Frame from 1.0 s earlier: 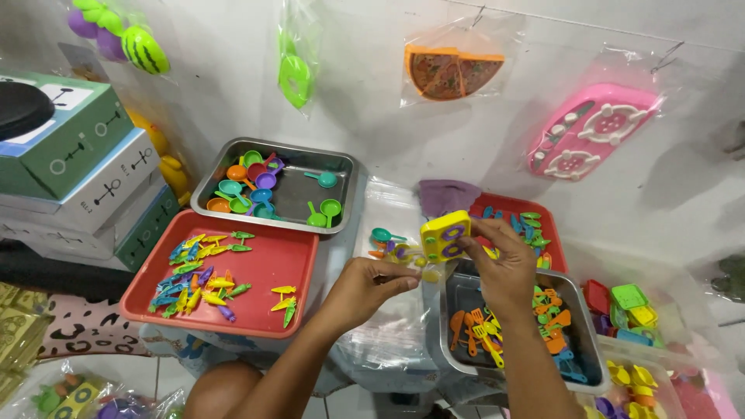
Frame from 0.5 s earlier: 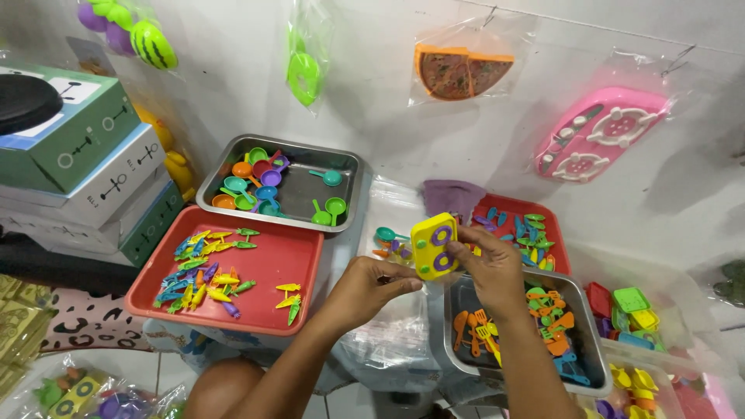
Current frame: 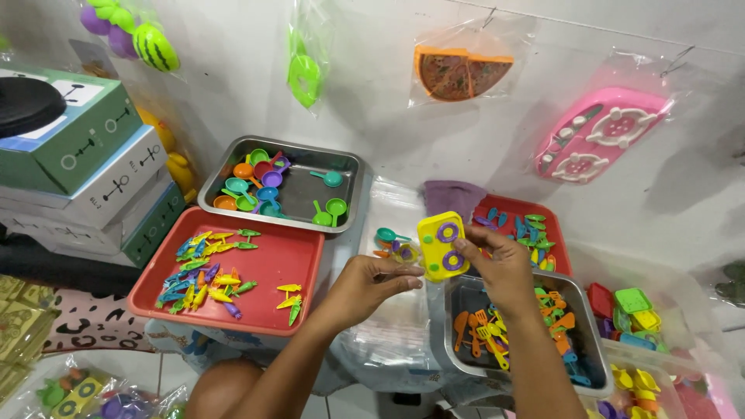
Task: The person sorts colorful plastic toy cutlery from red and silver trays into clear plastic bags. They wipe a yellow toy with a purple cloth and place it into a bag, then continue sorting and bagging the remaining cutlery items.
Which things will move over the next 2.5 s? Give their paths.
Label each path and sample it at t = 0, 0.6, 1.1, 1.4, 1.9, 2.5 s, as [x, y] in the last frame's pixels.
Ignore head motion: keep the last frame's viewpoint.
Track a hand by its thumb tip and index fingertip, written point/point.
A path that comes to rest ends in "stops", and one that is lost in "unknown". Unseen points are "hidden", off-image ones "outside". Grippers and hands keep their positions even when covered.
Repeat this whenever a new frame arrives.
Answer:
yellow toy stove with purple burners: [442, 246] [443, 242] [440, 246] [435, 256] [436, 260] [430, 265]
left hand: [413, 284]/[417, 272] [415, 273]/[421, 262] [410, 266]/[417, 254] [411, 267]/[418, 258] [417, 282]/[424, 267] [412, 273]/[421, 261]
right hand: [455, 243]/[456, 230] [459, 239]/[456, 230] [451, 246]/[458, 225] [445, 254]/[450, 235] [445, 255]/[447, 237] [440, 262]/[440, 244]

